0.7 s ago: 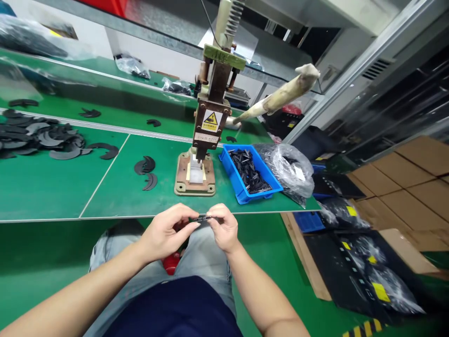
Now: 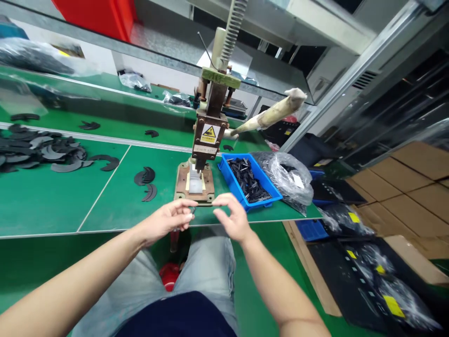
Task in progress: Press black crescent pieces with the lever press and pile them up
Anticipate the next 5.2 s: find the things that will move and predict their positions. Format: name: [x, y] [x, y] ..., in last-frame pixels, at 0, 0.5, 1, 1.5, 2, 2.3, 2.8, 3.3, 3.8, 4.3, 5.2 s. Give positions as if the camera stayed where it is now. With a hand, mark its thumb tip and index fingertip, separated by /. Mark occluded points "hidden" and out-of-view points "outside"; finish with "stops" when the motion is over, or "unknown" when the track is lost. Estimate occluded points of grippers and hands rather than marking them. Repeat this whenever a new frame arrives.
tape-wrapped press lever: [270, 116] [265, 118] [240, 167] [240, 164] stops
small black plastic strip: [203, 205] [194, 175] [196, 176] [198, 175] [198, 175] [198, 175] [198, 175] hidden hidden hidden hidden
black crescent piece: [151, 194] [151, 192] [151, 190] [151, 189] [165, 181] [173, 174] [188, 168] [191, 172] [192, 175] stops
left hand: [193, 215]/[195, 206] [193, 174]/[192, 174] [191, 177]/[195, 177] [148, 189]/[140, 188] [168, 188]/[159, 189] [177, 179]/[165, 181] [193, 173]/[185, 171] [197, 175]/[192, 173] [199, 175]/[196, 173] [198, 176]/[195, 173] [201, 173]/[195, 173]
right hand: [217, 209]/[215, 205] [293, 104]/[267, 99] [237, 181]/[236, 188] stops

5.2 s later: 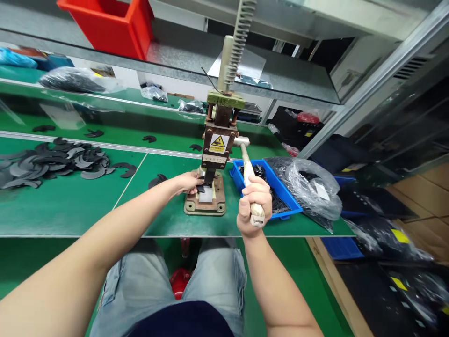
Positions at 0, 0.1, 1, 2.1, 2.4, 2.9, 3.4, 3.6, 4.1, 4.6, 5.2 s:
tape-wrapped press lever: [249, 174] [250, 174] [248, 175] [247, 175] [247, 174] [247, 173] [278, 127] stops
small black plastic strip: hidden hidden hidden hidden hidden hidden hidden [200, 204] [200, 226] [193, 232] [196, 234]
black crescent piece: [201, 185] [202, 186] [204, 184] [204, 184] [204, 184] [204, 184] [199, 183] [195, 200] [197, 227] [189, 222] [189, 225]
black crescent piece: [162, 178] [162, 178] [164, 177] [188, 178] [197, 179] [198, 177] [189, 182] [184, 201] [181, 227] [181, 238] [183, 242]
left hand: [210, 182]/[205, 181] [212, 182]/[206, 182] [172, 182]/[161, 179] [193, 181]/[185, 185] [202, 183]/[196, 184] [203, 184]/[198, 184] [197, 184]/[188, 188] [192, 200]/[181, 205] [191, 227]/[181, 230] [184, 228]/[174, 231] [191, 232]/[188, 234]
right hand: [243, 198]/[245, 201] [243, 198]/[245, 201] [243, 197]/[245, 200] [244, 196]/[245, 200] [244, 197]/[245, 200] [245, 196]/[247, 201] [272, 156]/[280, 139] [209, 207]/[212, 198] [189, 227]/[192, 225] [190, 236]/[188, 233] [199, 237]/[197, 232]

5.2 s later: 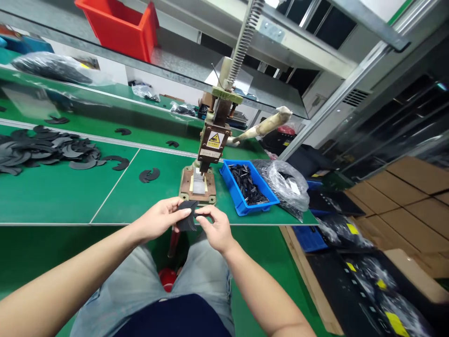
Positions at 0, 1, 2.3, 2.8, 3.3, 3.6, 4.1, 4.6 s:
tape-wrapped press lever: [263, 127] [263, 127] [263, 127] [263, 127] [263, 127] [263, 129] [248, 161] [240, 163]
small black plastic strip: hidden hidden [254, 192] [204, 226] [201, 211] [192, 177] [199, 178] [201, 177]
left hand: [192, 210]/[188, 215] [179, 202]/[175, 208] [181, 204]/[177, 206] [198, 232]/[199, 226] [190, 216]/[193, 214] [187, 179]/[188, 177] [193, 179]/[199, 180] [160, 171]/[153, 168]

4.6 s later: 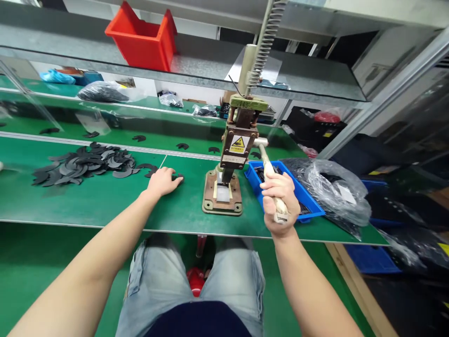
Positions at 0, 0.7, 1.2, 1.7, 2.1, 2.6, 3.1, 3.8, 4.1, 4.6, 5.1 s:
black crescent piece: [177, 176] [196, 188] [217, 182] [220, 179] [223, 185] stops
black crescent piece: [170, 184] [170, 184] [170, 184] [170, 184] [170, 184] [173, 181] [167, 175] [202, 184] [214, 181] stops
left hand: [183, 179]/[178, 175] [194, 190]/[196, 190] [219, 183]/[210, 186] [225, 185]/[218, 184] [207, 178]/[204, 179] [177, 182]/[174, 181] [167, 178]/[168, 175] [208, 179]/[202, 183] [218, 178]/[214, 182] [221, 184]/[213, 184] [220, 185]/[212, 185]

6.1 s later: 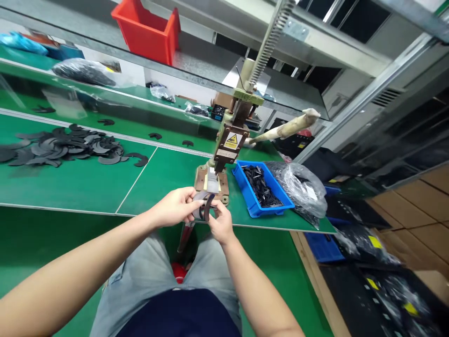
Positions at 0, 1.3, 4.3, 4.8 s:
small black plastic strip: [210, 208] [197, 230] hidden hidden
black crescent piece: [208, 207] [190, 219] hidden hidden
black crescent piece: [199, 203] [184, 238] hidden hidden
left hand: [208, 203]/[195, 205] [189, 225]/[174, 239] unknown
right hand: [202, 212]/[204, 204] [192, 233]/[191, 228] [256, 200]/[256, 197] [269, 187]/[266, 186]

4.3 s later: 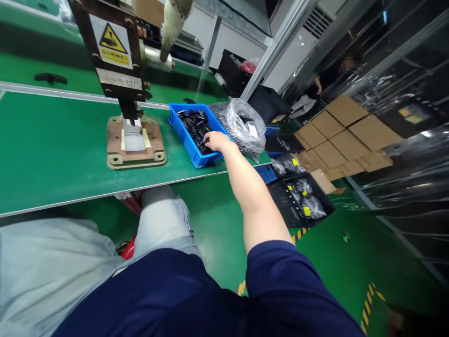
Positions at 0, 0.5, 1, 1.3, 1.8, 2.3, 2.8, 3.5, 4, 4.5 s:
tape-wrapped press lever: [173, 23] [173, 23] [173, 23] [173, 23] [173, 23] [173, 23] outside [158, 80] [158, 79] [163, 82]
small black plastic strip: hidden [210, 130] [153, 166] [127, 181] [119, 180] [124, 161] [132, 126] stops
black crescent piece: outside outside outside outside outside outside outside outside [13, 115] [92, 129]
right hand: [203, 146]/[203, 143] [212, 128]/[209, 128] [163, 160]/[159, 163] [140, 174]/[138, 178] [132, 175]/[131, 179] [135, 166]/[126, 159] outside [167, 118]/[173, 126] stops

